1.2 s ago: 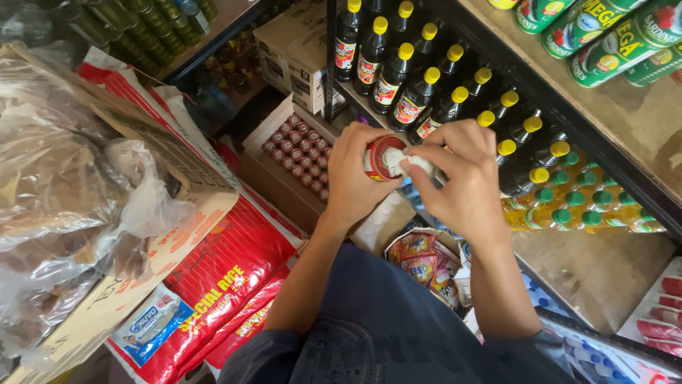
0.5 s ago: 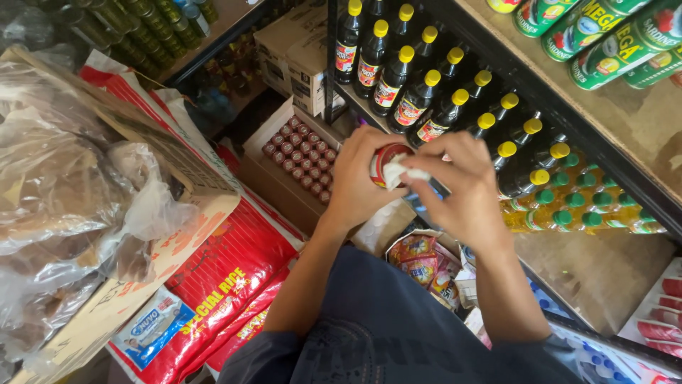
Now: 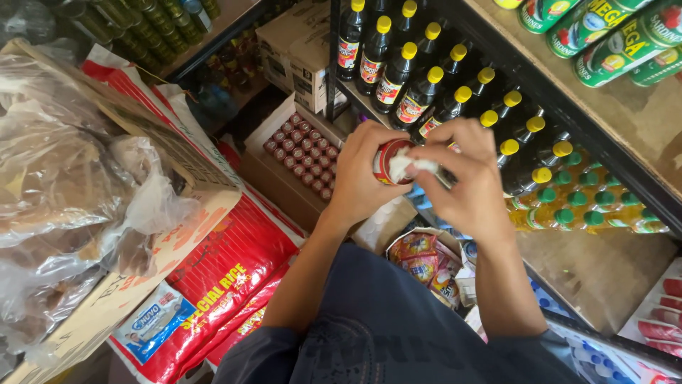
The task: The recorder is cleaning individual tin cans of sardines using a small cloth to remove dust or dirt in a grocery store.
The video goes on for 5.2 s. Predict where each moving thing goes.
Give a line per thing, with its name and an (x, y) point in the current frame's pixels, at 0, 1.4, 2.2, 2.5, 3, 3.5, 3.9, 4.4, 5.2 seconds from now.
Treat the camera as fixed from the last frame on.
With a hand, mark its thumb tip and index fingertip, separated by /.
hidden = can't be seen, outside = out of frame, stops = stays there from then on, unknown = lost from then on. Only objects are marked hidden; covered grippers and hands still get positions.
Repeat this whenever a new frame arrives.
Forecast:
red sardine can: (394, 162) (396, 157) (398, 160) (388, 152) (383, 150) (391, 158) (399, 166) (369, 150) (361, 149)
small white cloth: (407, 165) (411, 180) (407, 150) (409, 172) (405, 166) (395, 178) (404, 169) (424, 164) (372, 175)
left hand: (420, 175)/(408, 137) (426, 167)/(409, 132) (425, 169)/(408, 134) (415, 163)/(399, 127) (415, 161)/(392, 122) (418, 178)/(404, 135) (433, 181)/(416, 140) (404, 160)/(375, 123) (349, 132)/(373, 137)
right hand: (412, 165)/(410, 159) (409, 177)/(409, 174) (411, 145)/(409, 141) (413, 164)/(412, 164) (411, 165)/(407, 164) (403, 170)/(399, 169) (414, 163)/(411, 162) (424, 164)/(427, 158) (381, 176)/(372, 178)

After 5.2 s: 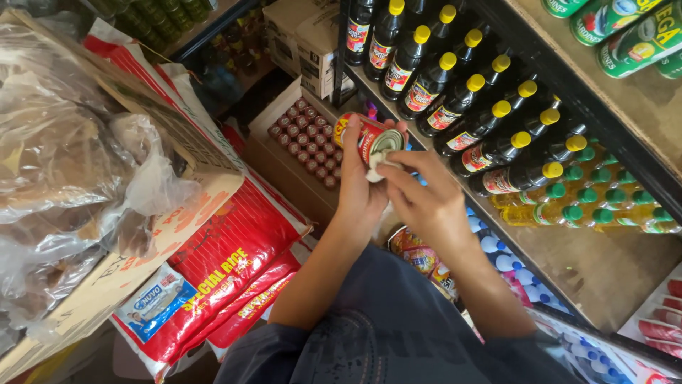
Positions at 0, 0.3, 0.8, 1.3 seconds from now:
red sardine can: (368, 139) (375, 137) (381, 136) (386, 129)
small white cloth: (379, 165) (374, 167) (389, 139) (375, 152)
left hand: (357, 121)/(381, 127) (356, 119)/(392, 124) (365, 112)/(398, 121) (364, 108)/(400, 117)
right hand: (389, 167)/(380, 169) (385, 167)/(376, 168) (402, 139)/(393, 140) (384, 150)/(384, 146)

